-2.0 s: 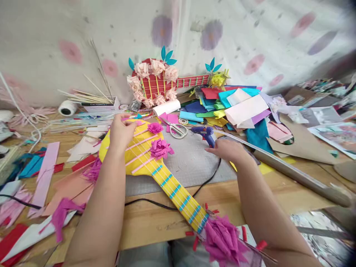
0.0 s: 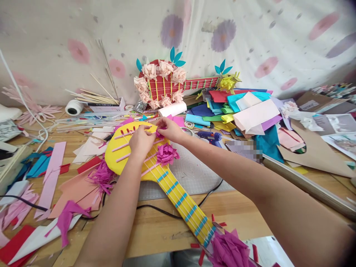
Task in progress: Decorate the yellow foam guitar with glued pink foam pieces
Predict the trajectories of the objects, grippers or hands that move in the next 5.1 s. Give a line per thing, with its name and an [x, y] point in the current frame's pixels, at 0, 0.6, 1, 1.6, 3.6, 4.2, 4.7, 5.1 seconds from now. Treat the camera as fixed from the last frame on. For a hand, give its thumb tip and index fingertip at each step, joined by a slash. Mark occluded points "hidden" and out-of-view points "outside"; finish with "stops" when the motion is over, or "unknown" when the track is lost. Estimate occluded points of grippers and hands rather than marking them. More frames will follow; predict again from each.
yellow foam guitar: [155, 165] [155, 165] [155, 165] [154, 164] [145, 168] [144, 168] [153, 169] [168, 168]
small stack of pink foam petals: hidden hidden hidden hidden [168, 155] [167, 155] [175, 143] [156, 146]
left hand: [154, 134]/[151, 129] [151, 127]/[151, 127] [151, 126]/[150, 126] [145, 122]/[145, 125] [101, 153]/[95, 143] [101, 151]/[95, 145] [106, 160]/[97, 150] [123, 168]/[110, 156]
right hand: [160, 131]/[157, 126] [171, 132]/[167, 127] [191, 144]/[189, 142] [192, 151]/[189, 149] [169, 159]/[168, 149] [166, 160]/[163, 149] [172, 146]/[174, 137] [153, 151]/[155, 140]

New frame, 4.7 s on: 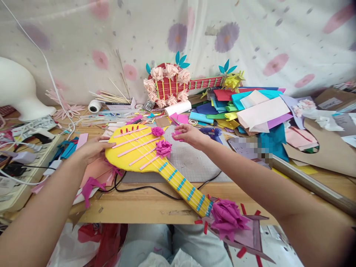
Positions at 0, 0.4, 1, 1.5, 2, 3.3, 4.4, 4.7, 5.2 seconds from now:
yellow foam guitar: [157, 159] [169, 159] stops
blue hot glue gun: [212, 133] [212, 133] [212, 133] [212, 133] [212, 133] [213, 132] [182, 125] stops
small stack of pink foam petals: [176, 136] [158, 137] [145, 143] [150, 143] [152, 142] hidden hidden hidden hidden
single pink foam petal: hidden hidden hidden hidden hidden [156, 130] [157, 138] stops
left hand: [118, 147]/[112, 139] [131, 154]/[121, 144] [135, 137]/[133, 135] [148, 141]/[151, 135] [154, 141]/[159, 140] [162, 134]/[158, 129] [156, 139]/[147, 133] stops
right hand: [173, 138]/[175, 131] [156, 141]/[158, 132] [152, 146]/[145, 132] [161, 141]/[153, 131] [182, 141]/[181, 139] [207, 139]/[211, 140] [175, 134]/[187, 140] stops

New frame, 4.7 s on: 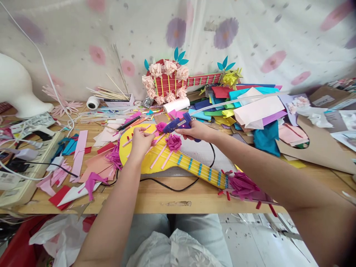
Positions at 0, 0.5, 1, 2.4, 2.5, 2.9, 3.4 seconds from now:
blue hot glue gun: [179, 123] [179, 122] [183, 116] [206, 127] stops
single pink foam petal: [156, 134] [157, 134] [156, 135] hidden [150, 128] [150, 128] hidden
right hand: [173, 132]/[185, 136] [173, 130]/[185, 136] [176, 123]/[185, 131] [189, 146]/[194, 133] [175, 140]/[177, 124] [158, 131]/[152, 115] [161, 127]/[157, 117]

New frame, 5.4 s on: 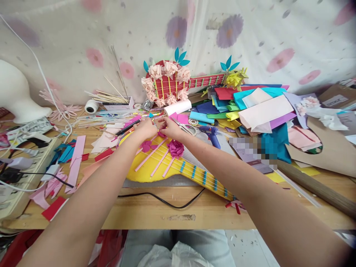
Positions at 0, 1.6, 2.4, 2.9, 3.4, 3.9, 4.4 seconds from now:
blue hot glue gun: [210, 132] [210, 132] [210, 132] [210, 127] [211, 122] [211, 116] [198, 115]
left hand: [156, 131]/[153, 125] [155, 130]/[152, 119] [142, 138]/[142, 136] [145, 143]/[150, 144] [145, 147]/[144, 148] [144, 142]/[145, 142] [149, 138]/[147, 132]
right hand: [162, 132]/[158, 123] [173, 129]/[170, 121] [205, 156]/[213, 157] unknown

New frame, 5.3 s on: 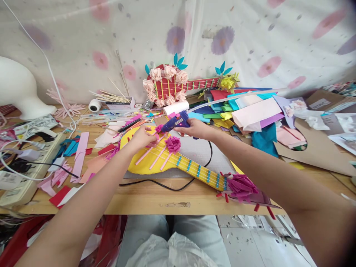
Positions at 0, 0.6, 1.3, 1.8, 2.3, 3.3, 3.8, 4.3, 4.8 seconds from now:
blue hot glue gun: [177, 121] [176, 123] [176, 122] [202, 113] [208, 128] stops
left hand: [159, 139]/[153, 130] [159, 140]/[152, 129] [159, 140]/[151, 128] [156, 138]/[149, 127] [156, 139]/[149, 128] [159, 138]/[152, 129] [161, 139]/[151, 128] [162, 138]/[153, 130] [160, 137]/[160, 135]
right hand: [173, 130]/[181, 133] [171, 131]/[180, 133] [172, 130]/[181, 133] [197, 124]/[201, 124] [202, 135]/[205, 133] [160, 136]/[165, 130] unknown

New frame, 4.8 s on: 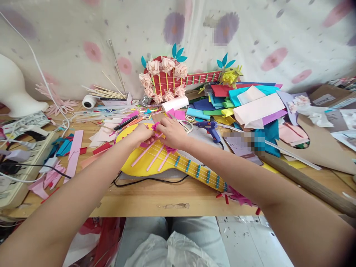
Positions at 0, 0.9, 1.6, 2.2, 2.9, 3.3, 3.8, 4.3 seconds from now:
left hand: [158, 136]/[157, 134] [152, 133]/[149, 121] [157, 129]/[157, 117] [162, 131]/[159, 117] [145, 123]/[145, 120] [146, 134]/[146, 134] [139, 139]/[134, 139] [138, 142]/[134, 141]
right hand: [160, 136]/[157, 132] [159, 132]/[160, 133] [160, 131]/[161, 132] [176, 126]/[174, 121] [190, 138]/[192, 137] [201, 145]/[207, 144] [204, 144]/[213, 143] [204, 134]/[211, 129]

